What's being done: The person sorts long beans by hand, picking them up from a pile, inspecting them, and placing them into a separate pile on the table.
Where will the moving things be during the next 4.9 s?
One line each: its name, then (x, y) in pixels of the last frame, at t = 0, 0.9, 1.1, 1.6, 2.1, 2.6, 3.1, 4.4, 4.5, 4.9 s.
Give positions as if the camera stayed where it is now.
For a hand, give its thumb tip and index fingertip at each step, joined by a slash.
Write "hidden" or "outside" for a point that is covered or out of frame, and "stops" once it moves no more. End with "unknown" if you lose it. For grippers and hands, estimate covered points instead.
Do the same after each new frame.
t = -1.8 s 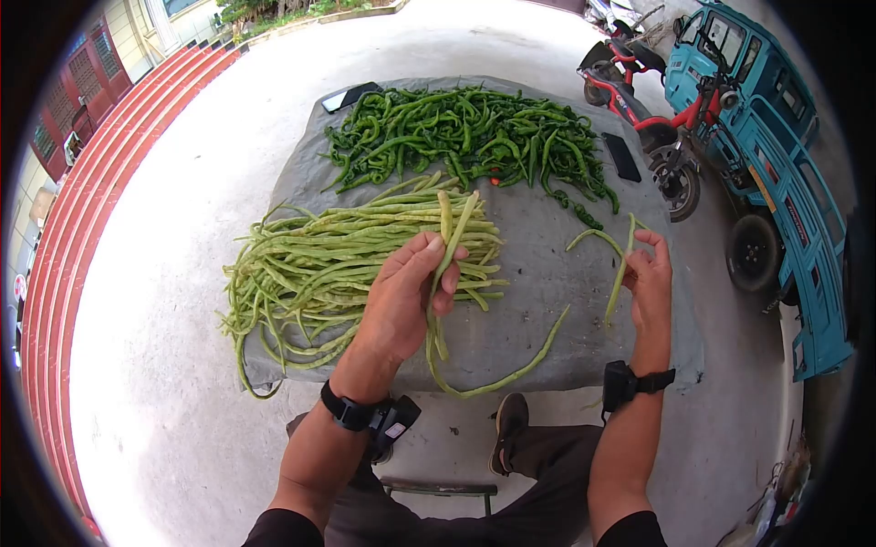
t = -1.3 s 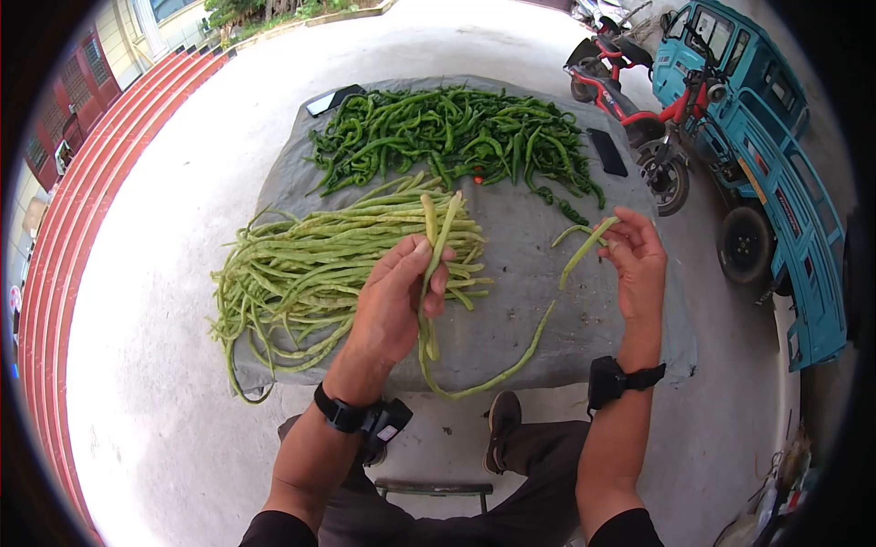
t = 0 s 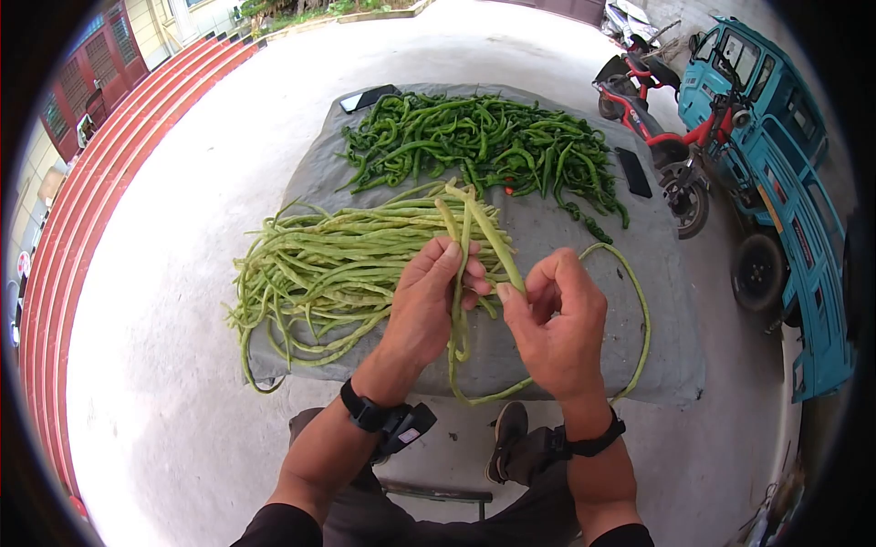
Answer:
small bunch of long beans: (457, 304) (451, 294) (442, 302) (398, 293) (403, 299) (413, 305) stops
slender long bean: (517, 283) (456, 294) hidden hidden hidden hidden hidden hidden hidden hidden
curved long bean: (641, 294) (641, 294) (641, 294) (641, 294) (641, 294) (660, 329) (676, 295) (671, 313) (672, 305) (669, 298)
left hand: (450, 246)/(474, 249) (434, 240)/(457, 239) (417, 234)/(439, 231) (346, 210)/(368, 203) (365, 213)/(387, 207) (385, 220)/(406, 216) stops
right hand: (508, 287)/(537, 293) (457, 315)/(477, 302) (451, 327)/(465, 314) (462, 370)/(471, 356) (641, 311)/(652, 313) (639, 350)/(651, 352) (663, 299)/(669, 306) (636, 363)/(636, 357) (636, 362)/(635, 354) (633, 353)/(636, 342)

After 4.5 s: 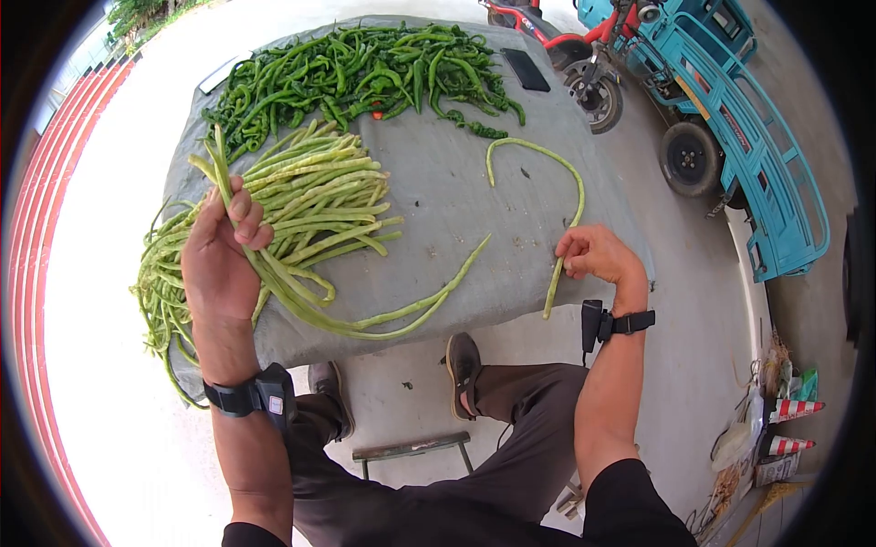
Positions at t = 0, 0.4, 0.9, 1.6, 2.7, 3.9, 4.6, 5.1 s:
small bunch of long beans: (271, 278) (271, 276) (283, 273) (318, 245) (259, 265) (233, 274) (243, 260) (230, 276)
curved long bean: (580, 189) (574, 181) (147, 221) (354, 274) hidden hidden hidden hidden
left hand: (217, 194)/(236, 180) (217, 193)/(237, 180) (237, 189)/(266, 171) (275, 182)/(319, 169) (193, 186)/(213, 165) (138, 205)/(153, 170) (159, 187)/(185, 144) (185, 179)/(219, 135)
right hand: (568, 266)/(564, 257) (561, 257)/(562, 245) (441, 187)/(465, 183) (312, 234)/(342, 221) (303, 328)/(309, 305) (324, 334)/(339, 326) (270, 305)/(263, 263) (294, 260)/(285, 226)

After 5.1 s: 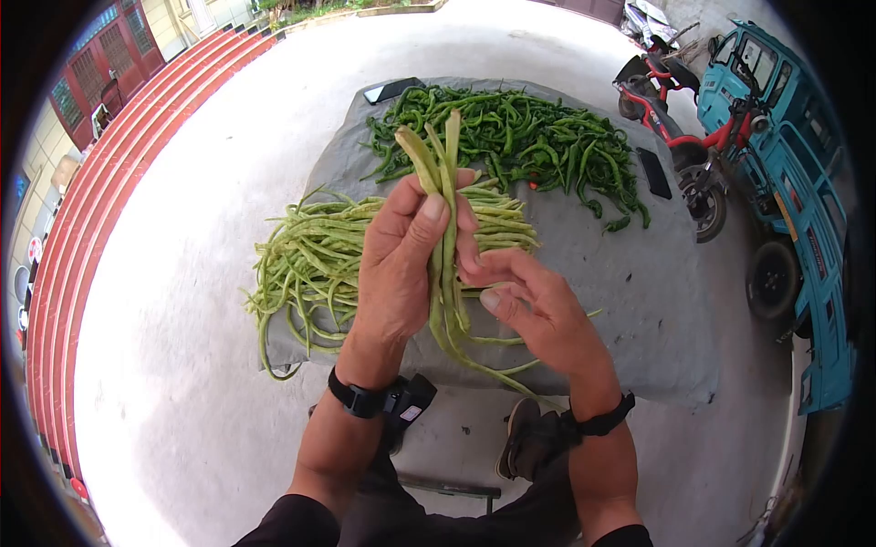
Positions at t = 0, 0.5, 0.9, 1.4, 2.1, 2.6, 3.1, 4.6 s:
small bunch of long beans: (445, 287) (534, 271) (539, 274) (538, 275) (538, 274) (541, 279) (569, 290) (620, 303)
left hand: (438, 196)/(465, 172) (556, 279)/(560, 219) (547, 283)/(562, 219) (546, 288)/(553, 241) (545, 287)/(547, 251) (551, 295)/(553, 256) (571, 320)/(569, 266) (537, 354)/(534, 301)
right hand: (486, 293)/(479, 263) (559, 263)/(550, 255) (553, 257)/(550, 253) (576, 246)/(571, 241) (569, 248)/(564, 244) (582, 245)/(575, 241) (634, 242)/(627, 235) (777, 279)/(771, 265)

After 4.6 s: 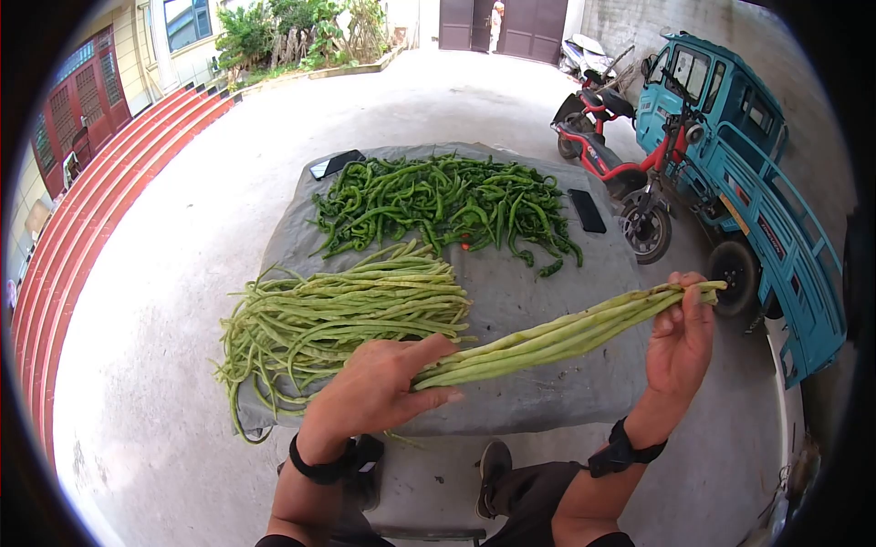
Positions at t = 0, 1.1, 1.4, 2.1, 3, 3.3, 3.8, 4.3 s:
small bunch of long beans: (527, 347) (495, 338) (485, 335) (474, 337) (350, 305) (322, 292) (337, 290) hidden
left hand: (458, 399)/(450, 356) (415, 363)/(403, 350) (398, 367)/(379, 347) (390, 374)/(383, 347) (234, 323)/(238, 300) (214, 296)/(218, 283) (237, 297)/(246, 279) (311, 343)/(315, 328)
right hand: (695, 290)/(688, 279) (667, 280)/(659, 271) (663, 277)/(655, 270) (655, 274)/(645, 266) (518, 270)/(512, 262) (446, 270)/(446, 263) (444, 265)/(448, 258) (480, 276)/(486, 264)

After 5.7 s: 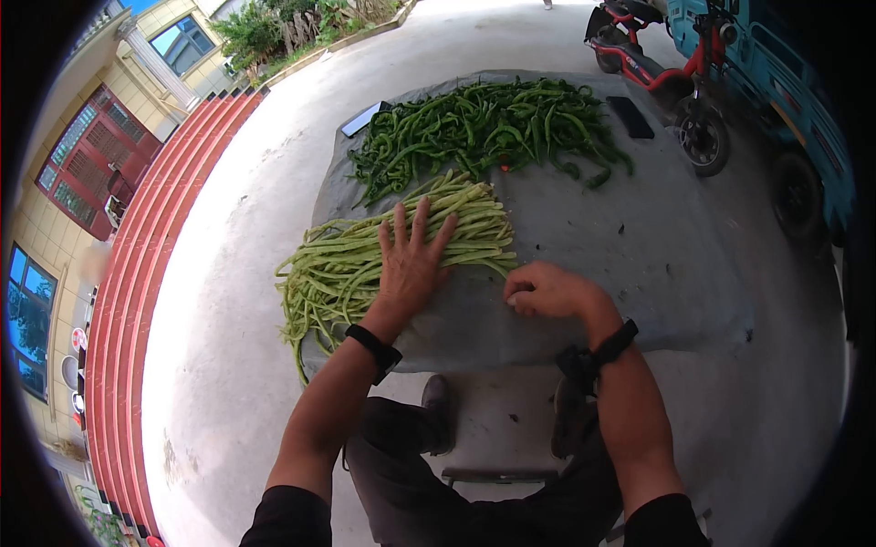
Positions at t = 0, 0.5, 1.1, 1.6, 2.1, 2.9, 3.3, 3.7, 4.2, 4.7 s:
thick bumpy long bean: hidden hidden hidden hidden hidden hidden hidden hidden (416, 279) (438, 288)
pile of long beans: (383, 249) (384, 248) (372, 237) (368, 234) (383, 228) (379, 239) stops
left hand: (445, 270)/(454, 215) (448, 260)/(456, 203) (434, 227)/(438, 183) (434, 223)/(436, 180) (442, 256)/(444, 187) (499, 304)/(497, 287) (439, 249)/(434, 241) (434, 253)/(429, 241) (476, 259)/(472, 249) (507, 278)/(503, 264)
right hand: (514, 302)/(511, 302) (513, 298)/(513, 300) (515, 298)/(513, 300) (515, 296)/(513, 298) (518, 296)/(519, 297) (630, 239)/(636, 235) (644, 230)/(646, 231) (645, 238)/(651, 240) (605, 252)/(609, 250) (539, 242)/(538, 243)

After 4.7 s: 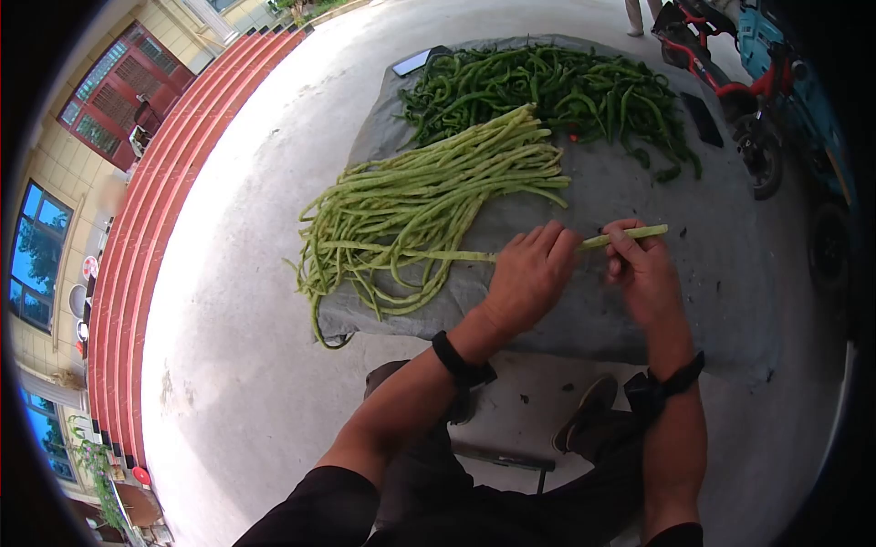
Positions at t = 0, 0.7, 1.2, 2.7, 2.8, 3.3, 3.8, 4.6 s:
thick bumpy long bean: (493, 257) (599, 238) (667, 259) (745, 286) (711, 353) (672, 285) (672, 294) (684, 277)
left hand: (571, 261)/(572, 245) (475, 241)/(479, 220) (499, 256)/(505, 235) (578, 333)/(587, 316) (582, 373)/(589, 359) (565, 329)/(565, 314) (472, 209)/(476, 189) (463, 202)/(455, 192)
right hand: (615, 230)/(611, 229) (765, 236)/(759, 240) (818, 264)/(810, 263) unknown

